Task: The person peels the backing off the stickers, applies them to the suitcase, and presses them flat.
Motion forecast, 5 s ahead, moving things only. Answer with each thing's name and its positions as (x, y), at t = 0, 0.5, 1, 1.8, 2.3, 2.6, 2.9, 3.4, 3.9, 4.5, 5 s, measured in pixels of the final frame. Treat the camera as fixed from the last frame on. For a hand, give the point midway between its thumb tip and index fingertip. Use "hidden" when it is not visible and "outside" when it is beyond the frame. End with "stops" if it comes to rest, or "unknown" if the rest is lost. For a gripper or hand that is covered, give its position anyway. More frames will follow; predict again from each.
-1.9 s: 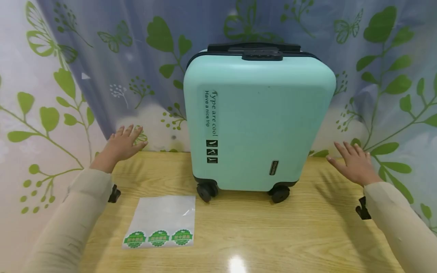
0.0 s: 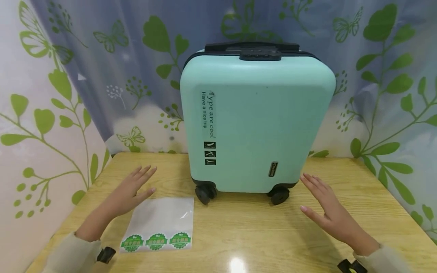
white sticker backing sheet: (160, 223) (160, 223) (160, 223) (160, 223) (161, 225) (167, 228) (180, 231) (201, 236) (212, 236) (228, 235) (241, 233)
round green sticker: (132, 243) (132, 243) (132, 243) (132, 243) (134, 243) (140, 246) (154, 251) (176, 256) (188, 257) (203, 254) (217, 253)
left hand: (160, 176) (160, 186) (155, 190) (153, 195) (158, 202) (163, 207) (172, 213) (188, 218) (199, 219) (213, 218) (224, 217)
right hand: (296, 189) (263, 206) (237, 205) (198, 209) (183, 210) (186, 214) (197, 217) (217, 220) (227, 221) (243, 220) (254, 218)

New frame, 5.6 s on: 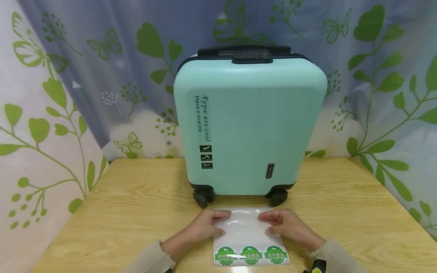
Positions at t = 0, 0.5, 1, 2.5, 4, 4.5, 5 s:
left hand: (228, 219) (219, 217) (212, 222) (210, 247) (222, 249) stops
right hand: (260, 219) (260, 218) (261, 215) (232, 243) (229, 247) (230, 245) (227, 243)

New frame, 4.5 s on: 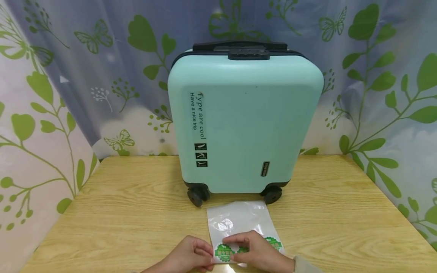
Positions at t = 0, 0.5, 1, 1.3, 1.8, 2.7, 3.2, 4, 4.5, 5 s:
white sticker backing sheet: (242, 226) (243, 225) (243, 222) (240, 220) (240, 219) (230, 218) (230, 218) (223, 218) stops
round green sticker: (224, 253) (224, 250) (226, 244) (224, 240) (221, 239) (221, 242) (222, 241) (221, 238) (224, 234) (226, 232)
left hand: (216, 253) (217, 249) (218, 241) (217, 238) (218, 236) (219, 236) (220, 237) (216, 239) (214, 239) (211, 240)
right hand: (225, 244) (223, 242) (218, 241) (219, 239) (220, 234) (216, 234) (218, 233) (220, 229) (225, 226) (229, 223)

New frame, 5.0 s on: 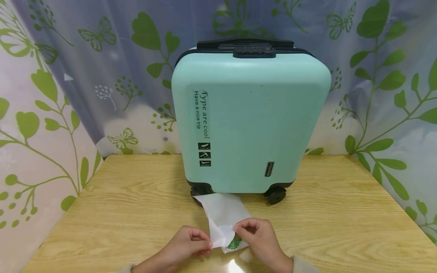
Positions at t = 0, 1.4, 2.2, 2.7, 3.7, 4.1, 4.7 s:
white sticker backing sheet: (224, 220) (236, 229) (242, 236) stops
round green sticker: (229, 232) (246, 221) (249, 212) (246, 206) (242, 198) stops
left hand: (214, 240) (207, 242) (203, 239) (215, 220) (239, 197) (240, 190) (240, 192)
right hand: (232, 223) (253, 209) (257, 203) (254, 196) (248, 190) (247, 191) (243, 197)

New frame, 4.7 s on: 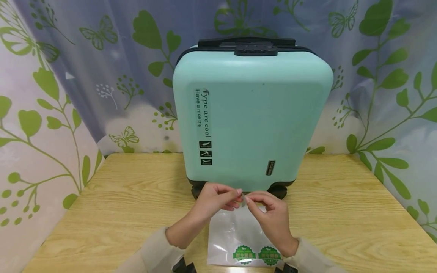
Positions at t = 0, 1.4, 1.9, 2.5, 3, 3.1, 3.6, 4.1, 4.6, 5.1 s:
round green sticker: (244, 199) (240, 185) (243, 161) (246, 138) (246, 122) (246, 120) (248, 111) stops
left hand: (241, 190) (231, 186) (229, 164) (233, 141) (233, 125) (233, 123) (235, 114) (235, 111) stops
right hand: (244, 195) (249, 180) (251, 164) (254, 142) (255, 127) (255, 124) (257, 115) (257, 113) stops

